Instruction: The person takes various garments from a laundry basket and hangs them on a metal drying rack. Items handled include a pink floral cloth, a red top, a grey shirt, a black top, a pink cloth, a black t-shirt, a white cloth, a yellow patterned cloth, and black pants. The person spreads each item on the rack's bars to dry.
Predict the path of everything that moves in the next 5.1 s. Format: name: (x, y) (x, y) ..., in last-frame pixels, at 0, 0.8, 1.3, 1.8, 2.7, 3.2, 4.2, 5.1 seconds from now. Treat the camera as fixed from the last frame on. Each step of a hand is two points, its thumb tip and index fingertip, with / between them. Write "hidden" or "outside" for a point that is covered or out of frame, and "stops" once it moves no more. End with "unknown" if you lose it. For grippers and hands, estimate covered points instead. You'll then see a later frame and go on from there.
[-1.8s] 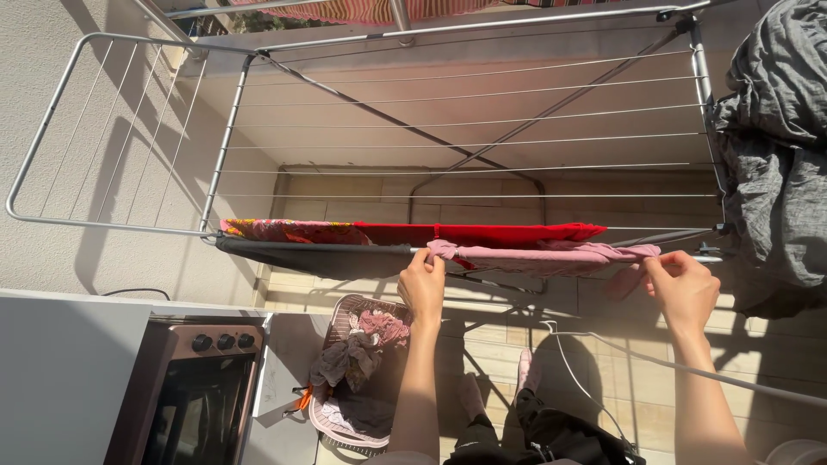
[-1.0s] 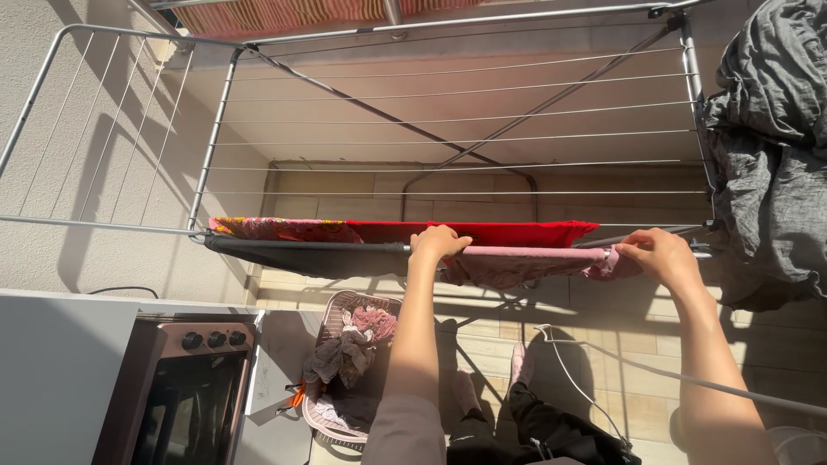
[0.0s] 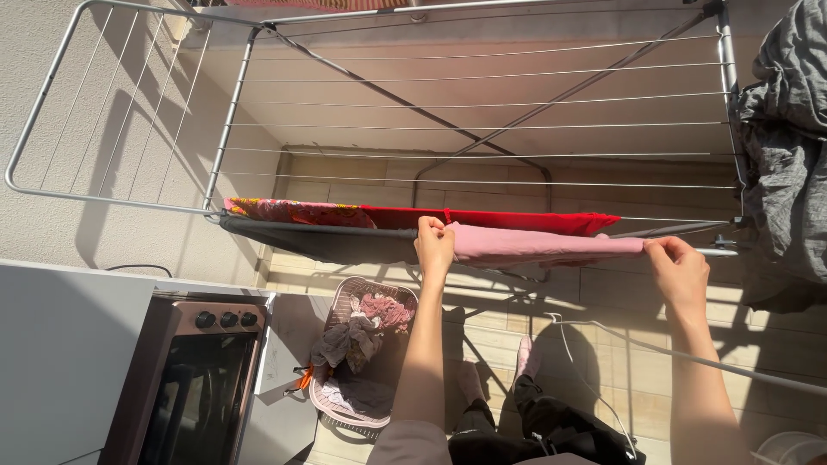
black printed t-shirt: hidden hidden hidden (389, 403) (392, 396) (307, 401) (275, 434) (314, 389)
left hand: (448, 230)/(444, 228) (475, 252)/(465, 247) (448, 248)/(445, 231) (362, 397)/(365, 388) (385, 414)/(388, 412) (264, 418)/(278, 415) outside/(212, 461) (153, 461)/(150, 464)
right hand: (647, 243)/(643, 247) (614, 264)/(615, 254) (581, 250)/(576, 228) (393, 363)/(378, 365) (392, 383)/(396, 378) (304, 391)/(291, 371) (260, 391)/(229, 357) (374, 244)/(372, 238)

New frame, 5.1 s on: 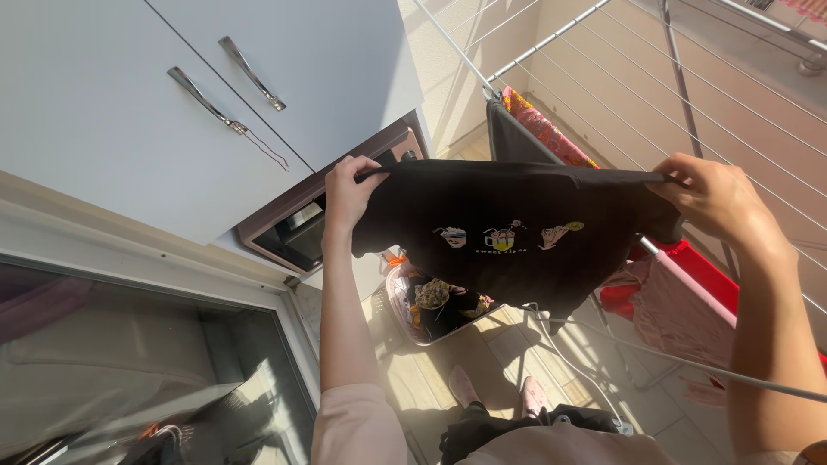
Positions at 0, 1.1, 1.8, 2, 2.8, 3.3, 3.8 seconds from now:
black printed t-shirt: (514, 232) (717, 159) (608, 266) (619, 248) (623, 240) (612, 260) (668, 199)
left hand: (385, 173)/(380, 173) (645, 28)/outside (593, 180)/(584, 180) (607, 171)/(595, 171) (544, 167)/(531, 152) (519, 238)/(506, 228) (594, 123)/(596, 119)
right hand: (660, 189)/(657, 184) outside (669, 285)/(682, 287) (707, 270)/(707, 263) (639, 330)/(638, 350) (614, 346)/(611, 347) (745, 265)/(757, 249)

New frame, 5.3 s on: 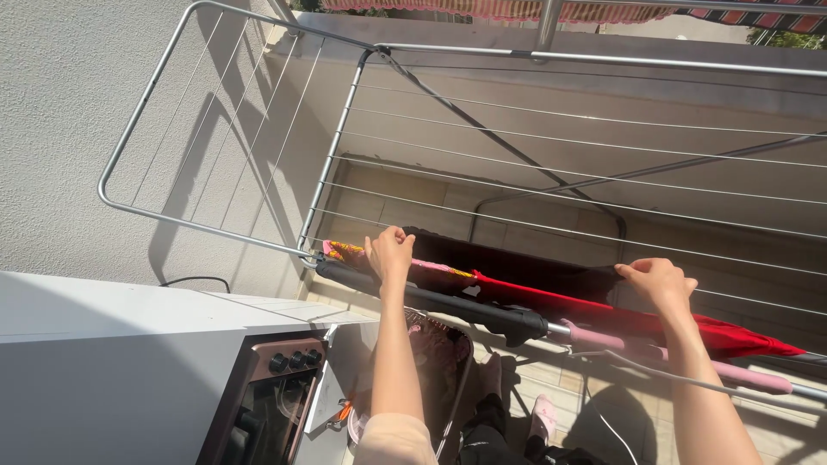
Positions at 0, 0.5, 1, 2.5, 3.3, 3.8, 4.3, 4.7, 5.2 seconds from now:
black printed t-shirt: (517, 269) (499, 266) (476, 262) hidden hidden hidden (457, 248) stops
white t-shirt: (402, 377) (402, 377) (402, 377) (402, 377) (400, 375) (389, 416) outside (357, 459) outside
left hand: (408, 236)/(403, 242) (357, 214)/(356, 215) (371, 230)/(375, 225) (433, 438)/(433, 431) (422, 398)/(416, 395) (351, 432)/(353, 425) outside/(329, 440) outside outside
right hand: (621, 264)/(633, 273) (649, 265)/(643, 269) (576, 277)/(569, 255) (450, 382)/(442, 375) (412, 369)/(414, 361) (396, 377)/(398, 368) outside/(408, 449) (445, 421)/(452, 408) (515, 389)/(503, 370)

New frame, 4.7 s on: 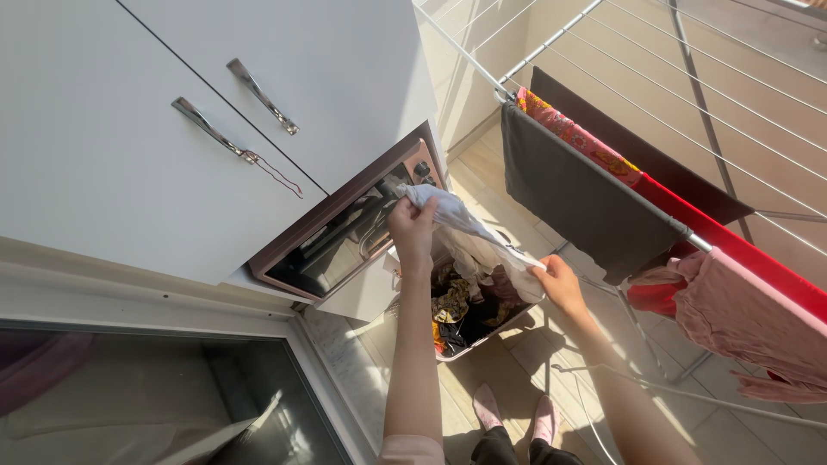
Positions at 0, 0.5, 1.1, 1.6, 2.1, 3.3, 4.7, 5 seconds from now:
white t-shirt: (472, 235) (532, 262) (657, 226) outside outside outside (825, 261) outside
left hand: (440, 201)/(428, 197) (411, 208)/(425, 213) (521, 135)/(513, 136) outside outside (749, 151)/(726, 147) (717, 189)/(711, 193) (706, 192)/(701, 196)
right hand: (526, 271)/(532, 271) (633, 244)/(632, 230) (819, 278)/(822, 258) outside outside outside outside outside

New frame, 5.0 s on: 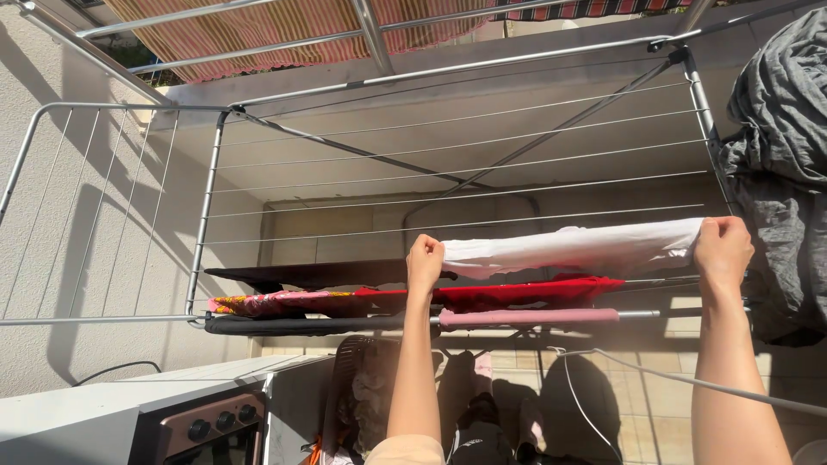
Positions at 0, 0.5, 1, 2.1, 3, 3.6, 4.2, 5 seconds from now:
white t-shirt: (569, 248) (543, 266) (595, 289) stops
yellow patterned pants: (369, 450) (369, 450) (369, 450) (390, 446) (329, 436) outside (325, 446) (327, 460)
left hand: (438, 247)/(439, 251) (450, 265)/(453, 261) (447, 311)/(451, 299) outside/(400, 459) outside outside outside outside
right hand: (710, 222)/(708, 227) (641, 259)/(626, 251) (522, 297)/(508, 282) (409, 443)/(397, 443) (292, 410)/(292, 404) (300, 406)/(298, 397) (350, 417)/(322, 394) outside

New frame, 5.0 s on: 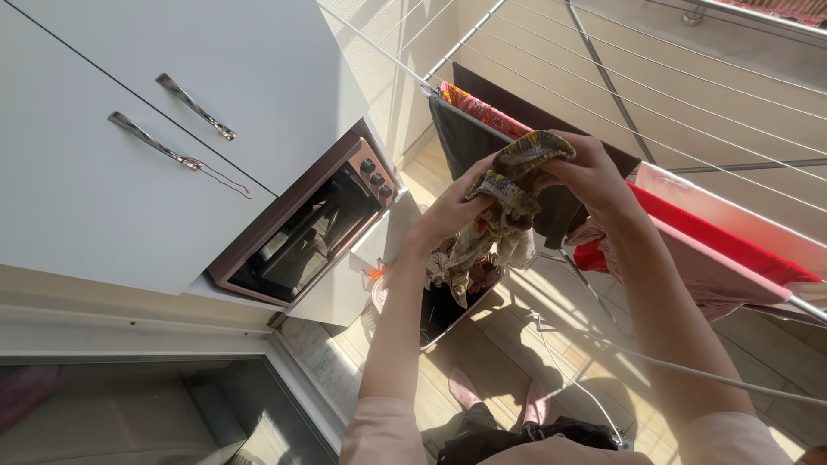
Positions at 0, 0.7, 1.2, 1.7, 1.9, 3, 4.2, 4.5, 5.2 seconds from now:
yellow patterned pants: (504, 200) (645, 119) (776, 66) (648, 125) (647, 136) (758, 65) (679, 196) (697, 167) (782, 193)
left hand: (488, 197)/(496, 147) (657, 78)/(666, 9) (714, 32)/outside (674, 60)/(691, 47) (663, 75)/(681, 64) (641, 21)/(653, 7) (618, 175)/(606, 179) (646, 155)/(643, 160) (756, 195)/(757, 195)
right hand: (542, 160)/(531, 146) (599, 213)/(596, 216) (749, 135)/(718, 141) (657, 207)/(657, 210) (647, 219)/(654, 221) outside (711, 215)/(716, 227) (731, 182)/(721, 186) (783, 203)/(776, 190)

